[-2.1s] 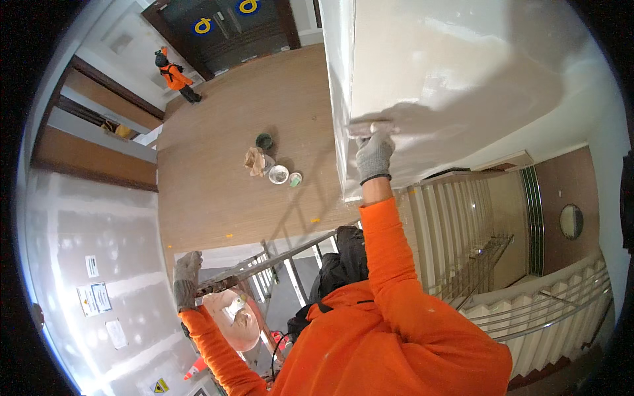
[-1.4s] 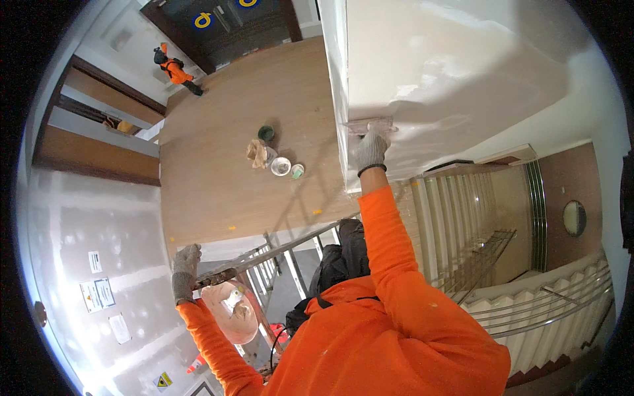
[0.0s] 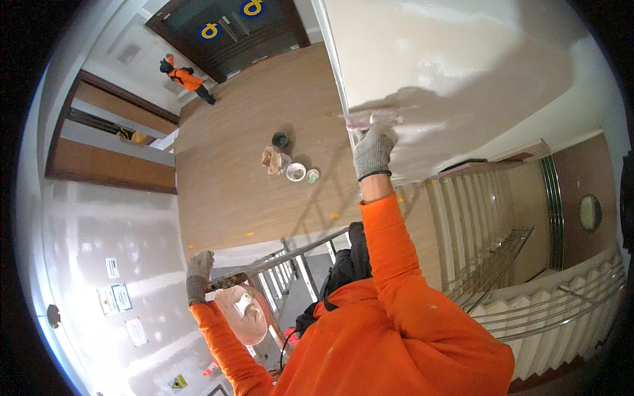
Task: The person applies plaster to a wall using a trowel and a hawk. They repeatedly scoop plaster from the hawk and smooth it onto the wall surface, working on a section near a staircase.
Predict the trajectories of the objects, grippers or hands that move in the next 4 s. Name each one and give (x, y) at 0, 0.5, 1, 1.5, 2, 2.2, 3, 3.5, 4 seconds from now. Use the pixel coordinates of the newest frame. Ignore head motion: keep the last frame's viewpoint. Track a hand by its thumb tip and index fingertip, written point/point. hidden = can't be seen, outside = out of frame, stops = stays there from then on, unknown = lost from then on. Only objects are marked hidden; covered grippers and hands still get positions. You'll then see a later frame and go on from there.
wide pink plastering scraper: (372, 119) (386, 136) (356, 71) (375, 138) (327, 123) (355, 142) (389, 114) (366, 148) (361, 91)
right hand: (381, 116)/(376, 116) (393, 138)/(388, 141) (359, 80)/(355, 77) (379, 136)/(376, 136) (342, 143)/(338, 144) (372, 158)/(369, 142) (373, 131)/(388, 120) (358, 153)/(356, 152) (358, 90)/(353, 89)

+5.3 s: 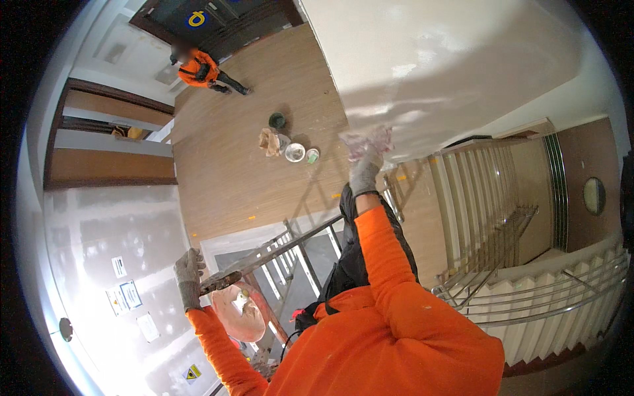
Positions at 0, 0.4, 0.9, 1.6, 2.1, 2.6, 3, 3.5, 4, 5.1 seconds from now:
wide pink plastering scraper: (367, 142) (367, 127) (353, 127) (360, 138) (327, 48) (362, 110) hidden (416, 12) (399, 85) (394, 69)
right hand: (370, 140)/(364, 139) (366, 128)/(363, 126) (341, 135)/(349, 130) (361, 134)/(355, 131) (331, 52)/(308, 59) (365, 101)/(358, 103) unknown

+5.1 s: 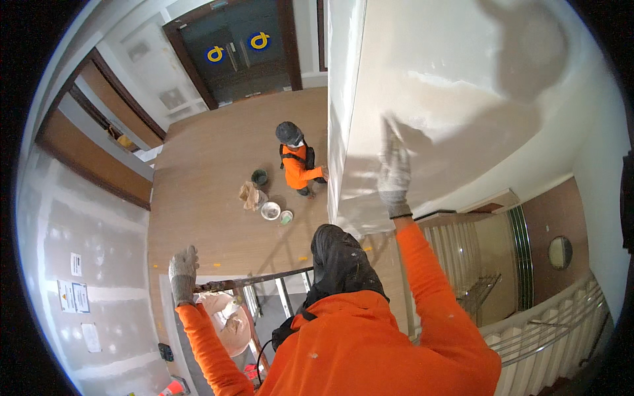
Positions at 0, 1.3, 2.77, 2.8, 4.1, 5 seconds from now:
wide pink plastering scraper: (388, 139) (373, 19) outside outside hidden (268, 215)
left hand: (191, 246)/(195, 255) (192, 246)/(197, 256) (198, 247)/(198, 256) (198, 247)/(198, 256) (198, 251)/(198, 260) (151, 292)/(157, 280)
right hand: (384, 158)/(393, 137) (358, 5)/(348, 12) outside outside unknown

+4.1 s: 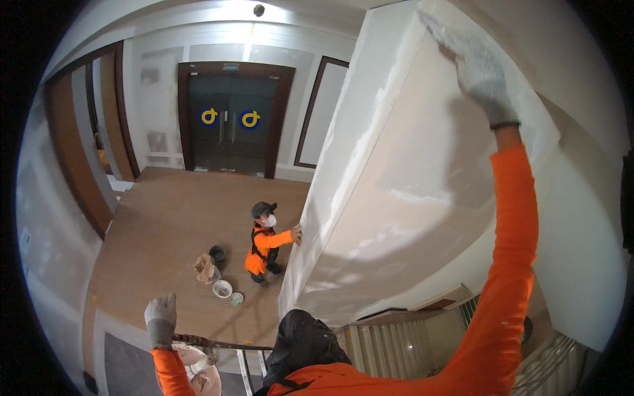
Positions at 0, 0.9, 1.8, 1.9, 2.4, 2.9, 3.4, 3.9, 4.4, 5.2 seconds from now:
wide pink plastering scraper: (436, 30) (265, 279) (239, 347) (238, 347) (272, 348) (253, 321) (278, 350) (280, 362) (267, 318) (230, 315)
left hand: (173, 297)/(169, 307) (125, 317)/(131, 307) (162, 305)/(171, 326) (160, 306)/(170, 327) (156, 304)/(168, 326) (152, 308)/(165, 329) (152, 306)/(164, 327) (151, 305)/(165, 326) (158, 302)/(170, 324) (154, 301)/(153, 297)
right hand: (457, 54)/(449, 34) (283, 280)/(274, 274) (242, 358)/(241, 352) (244, 361)/(240, 351) (279, 350)/(276, 351) (257, 327)/(257, 321) (281, 348)/(282, 352) (287, 361)/(288, 363) (274, 320)/(273, 322) (246, 321)/(248, 319)

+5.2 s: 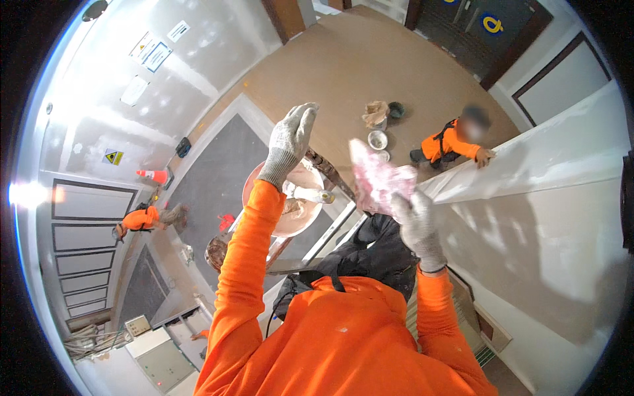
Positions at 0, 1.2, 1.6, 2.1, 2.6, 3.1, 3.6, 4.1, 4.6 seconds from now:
wide pink plastering scraper: (379, 178) (210, 179) (227, 174) (237, 166) (238, 165) (242, 164) (236, 169) (234, 165) (237, 152)
small putty knife: (308, 194) (288, 191) (287, 184) (323, 187) (320, 188) (305, 192) (301, 197) (281, 189) hidden
left hand: (310, 113)/(311, 108) (220, 215)/(213, 201) (250, 202)/(226, 200) (234, 195)/(233, 193) (235, 195)/(233, 194) (252, 201)/(234, 192) (245, 197)/(236, 186) (254, 159)/(245, 148) (259, 146)/(251, 134)
right hand: (390, 196)/(392, 195) (310, 206)/(304, 186) (314, 190)/(304, 182) (352, 193)/(345, 181) (349, 194)/(349, 188) (327, 197)/(327, 194) (300, 204)/(300, 205) (297, 195)/(298, 202) (316, 191)/(318, 203)

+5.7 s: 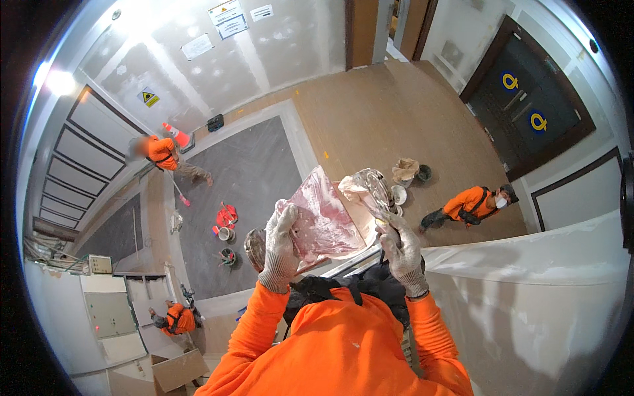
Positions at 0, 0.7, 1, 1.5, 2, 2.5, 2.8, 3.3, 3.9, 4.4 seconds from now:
wide pink plastering scraper: (319, 218) (317, 216) (313, 217) (317, 222) (319, 221) (324, 213) (401, 196) (536, 221) hidden hidden
small putty knife: (377, 218) (361, 217) (354, 219) (358, 210) (360, 208) (366, 236) (405, 247) (469, 230) hidden hidden
left hand: (291, 209)/(297, 212) (290, 211)/(296, 212) (288, 213)/(294, 216) (294, 216)/(295, 217) (290, 217)/(293, 219) (293, 216)/(299, 211) (361, 211)/(367, 204) (499, 264)/(493, 242) (421, 162)/(409, 161) (387, 160)/(376, 160)
right hand: (385, 234)/(384, 216) (371, 241)/(372, 221) (375, 245)/(375, 225) (377, 236)/(379, 218) (380, 235)/(383, 224) (367, 250)/(368, 232) (403, 254)/(403, 229) (524, 237)/(522, 223) unknown

